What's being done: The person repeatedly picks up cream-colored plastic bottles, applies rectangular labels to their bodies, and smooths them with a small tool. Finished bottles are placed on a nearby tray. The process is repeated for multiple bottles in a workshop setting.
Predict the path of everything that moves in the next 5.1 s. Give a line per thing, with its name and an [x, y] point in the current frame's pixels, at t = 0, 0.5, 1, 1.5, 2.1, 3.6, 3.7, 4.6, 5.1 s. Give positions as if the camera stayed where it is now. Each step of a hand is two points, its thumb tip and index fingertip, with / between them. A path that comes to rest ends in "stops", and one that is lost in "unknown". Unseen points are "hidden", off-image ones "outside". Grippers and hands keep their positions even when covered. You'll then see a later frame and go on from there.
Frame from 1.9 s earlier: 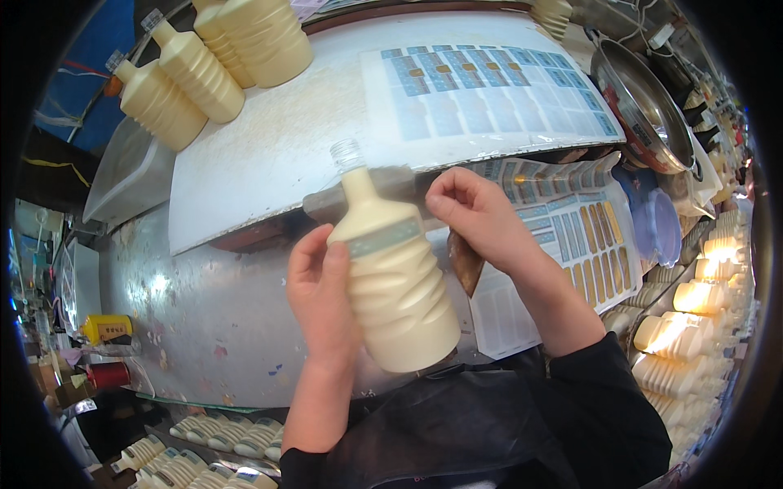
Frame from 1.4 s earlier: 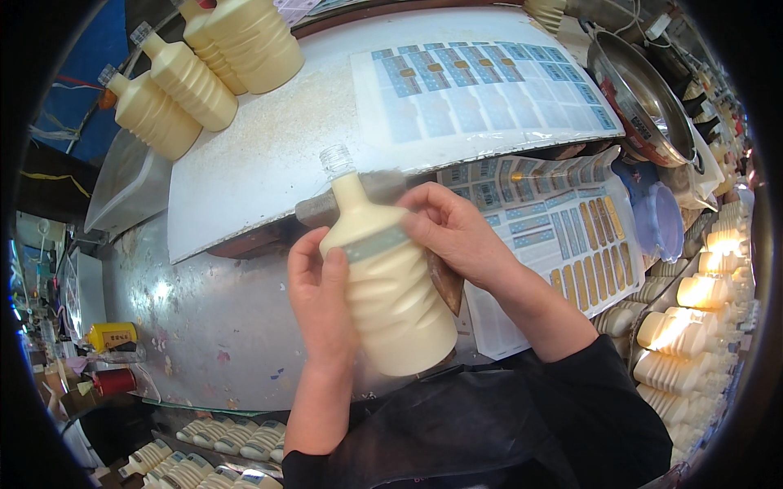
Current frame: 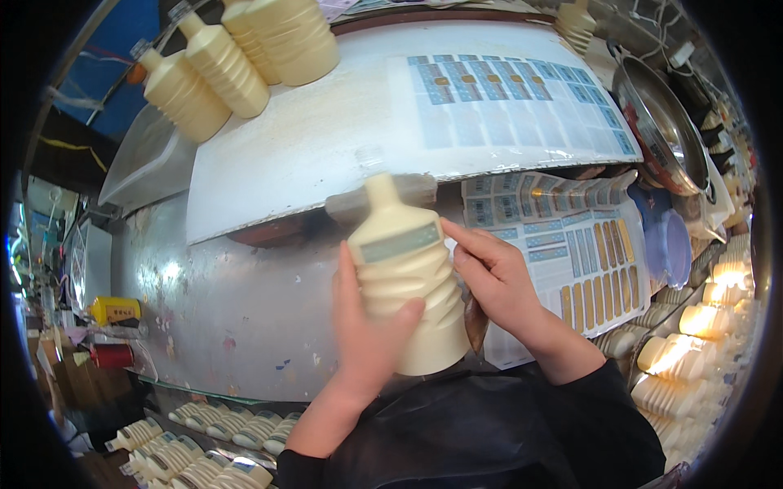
flat brown scraper: [475, 320] [477, 290] [466, 293] [461, 293] [489, 284] [464, 300] [464, 300] [468, 270] [383, 184]
left hand: [412, 302]/[344, 246] [355, 256]/[348, 227] [371, 241]/[363, 228] [364, 241]/[362, 227] [379, 275]/[359, 235] [345, 251]/[346, 233] [346, 250]/[346, 233] [353, 249]/[349, 231] [409, 315]/[365, 253]
right hand: [457, 255]/[440, 220] [440, 231]/[428, 205] [418, 236]/[421, 205] [415, 237]/[420, 206] [456, 223]/[436, 213] [426, 227]/[421, 215] [424, 228]/[421, 216] [452, 204]/[441, 196] [398, 193]/[403, 153]

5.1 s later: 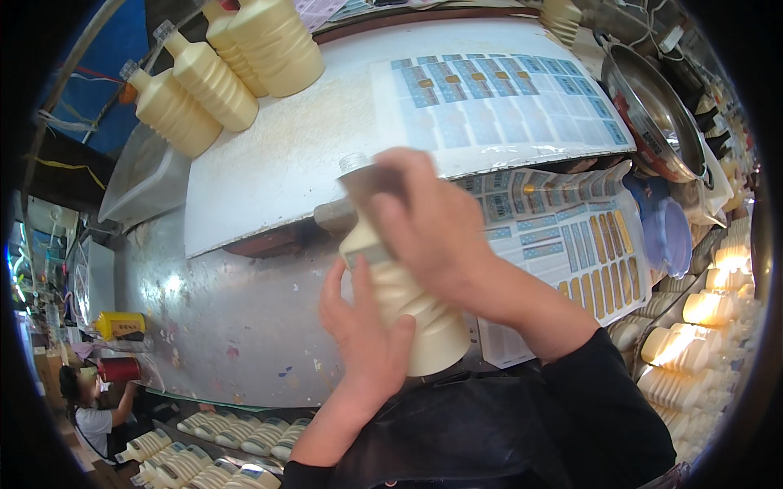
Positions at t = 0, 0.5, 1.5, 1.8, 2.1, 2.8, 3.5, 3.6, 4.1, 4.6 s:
cream ribbed plastic bottle: [404, 293] [400, 283] [401, 285] [408, 284] [406, 284] [400, 281] [408, 279] [406, 279] [402, 277] [428, 325]
flat brown scraper: [371, 191] [428, 183] [384, 196] [419, 187] [425, 184] [391, 189] [414, 188] [424, 185] [385, 185] [345, 192]
left hand: [404, 318]/[358, 259] [402, 315]/[350, 258] [422, 291]/[345, 249] [371, 243]/[359, 230] [342, 249]/[361, 228] [416, 302]/[349, 250] [431, 303]/[362, 251] [429, 306]/[357, 253] [425, 302]/[343, 260] [426, 295]/[369, 250]
right hand: [386, 200]/[388, 159] [436, 180]/[443, 147] [394, 200]/[384, 167] [429, 186]/[426, 154] [437, 184]/[433, 152] [406, 189]/[401, 156] [429, 189]/[423, 160] [438, 181]/[434, 153] [404, 188]/[398, 156] [362, 217]/[349, 193]

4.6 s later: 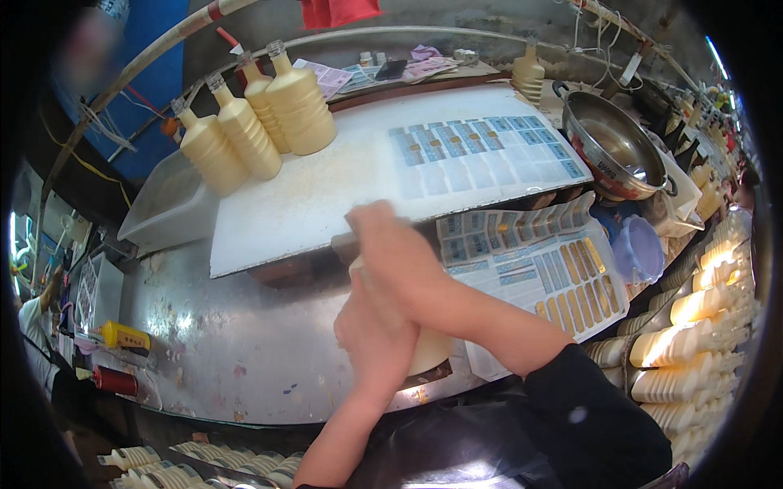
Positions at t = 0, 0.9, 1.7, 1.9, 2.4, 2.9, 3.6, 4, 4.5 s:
cream ribbed plastic bottle: [418, 333] [390, 301] [388, 303] [390, 303] [393, 297] stops
flat brown scraper: [355, 224] [442, 223] [539, 232] [541, 241] [494, 340] [477, 360] [456, 382] [458, 382] [463, 384]
small blue rectangular label: hidden hidden [516, 174] [517, 179] [478, 251] [412, 349] stops
left hand: [416, 308]/[371, 272] [406, 342]/[350, 304] [407, 351]/[346, 314] [403, 348]/[348, 310] [403, 365]/[359, 329] [401, 344]/[361, 319] [403, 354]/[362, 322] stops
right hand: [367, 243]/[358, 224] [454, 221]/[446, 200] [532, 190]/[525, 182] [534, 203]/[527, 187] [466, 303]/[459, 290] [438, 369]/[431, 355] [422, 347]/[441, 306] stops

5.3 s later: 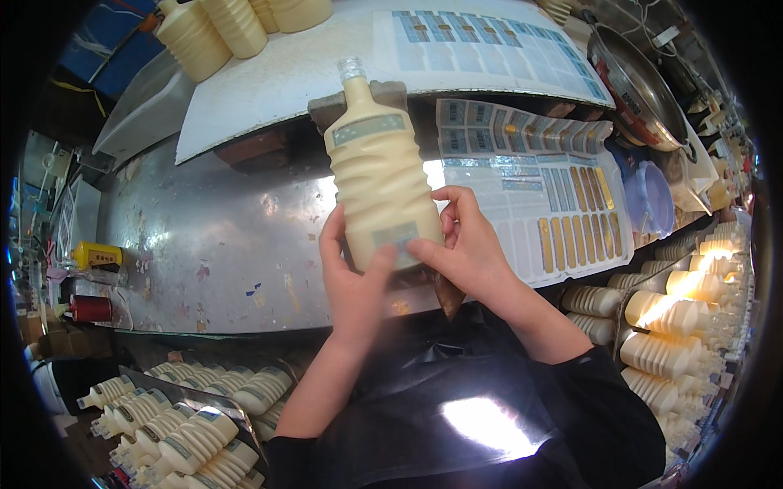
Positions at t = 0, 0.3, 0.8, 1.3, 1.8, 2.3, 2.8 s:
flat brown scraper: [449, 296] [451, 294] [466, 256] [405, 228] [405, 260] [437, 214] [392, 247]
left hand: [390, 244]/[341, 206] [401, 249]/[342, 205] [404, 251]/[342, 203] [345, 235]/[342, 204] [324, 237]/[334, 208] [379, 230]/[335, 205] [355, 231]/[339, 210]
right hand: [410, 247]/[436, 200] [415, 242]/[434, 198] [452, 194]/[444, 183] [429, 262]/[413, 239] [406, 272]/[407, 257] [443, 221]/[449, 189] [407, 297]/[396, 282]

